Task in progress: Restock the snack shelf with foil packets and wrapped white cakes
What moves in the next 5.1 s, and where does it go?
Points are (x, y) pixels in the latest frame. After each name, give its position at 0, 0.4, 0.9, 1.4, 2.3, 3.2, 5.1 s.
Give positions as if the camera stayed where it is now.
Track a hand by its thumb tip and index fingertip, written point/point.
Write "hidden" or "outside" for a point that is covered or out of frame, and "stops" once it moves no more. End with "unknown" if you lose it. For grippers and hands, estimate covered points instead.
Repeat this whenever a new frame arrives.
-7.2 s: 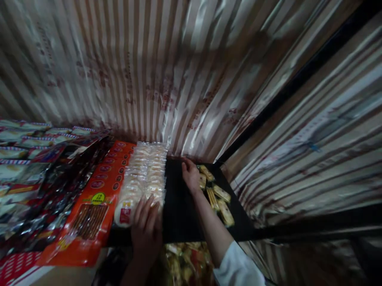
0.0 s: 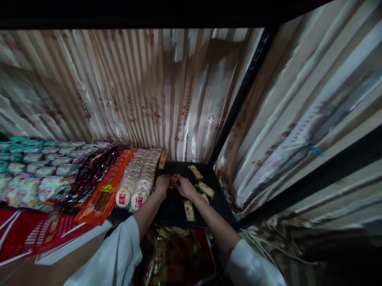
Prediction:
small yellow foil snack packet: (174, 181) (170, 181) (165, 165) (162, 159) (161, 163) (161, 163) hidden
small yellow foil snack packet: (189, 211) (189, 211) (189, 211) (189, 211) (189, 211) (178, 216) (161, 163)
left hand: (168, 179)/(172, 176) (168, 184)/(169, 177) (165, 172)/(167, 168) unknown
right hand: (175, 185)/(172, 178) (172, 184)/(171, 181) (167, 171)/(166, 167) (164, 166)/(164, 160) (183, 176)/(181, 172) (177, 225)/(179, 212) (163, 171)/(163, 163)

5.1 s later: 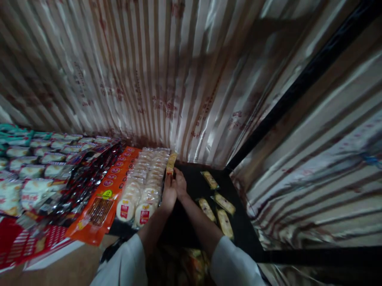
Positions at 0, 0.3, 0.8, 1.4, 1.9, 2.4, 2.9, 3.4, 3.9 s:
small yellow foil snack packet: (209, 180) (209, 180) (203, 178) (179, 191) (175, 193) (168, 180) (168, 175) (167, 179) (167, 179)
small yellow foil snack packet: (207, 210) (207, 210) (207, 210) (207, 210) (207, 210) (207, 210) (207, 210) (207, 210) (190, 221)
right hand: (172, 177)/(172, 168) (178, 176)/(178, 169) (202, 179)/(203, 179) (182, 192)/(180, 190) (175, 193)/(175, 188) (170, 182)/(170, 178) (169, 180)/(171, 174) (182, 191)/(181, 184) (194, 225)/(187, 213)

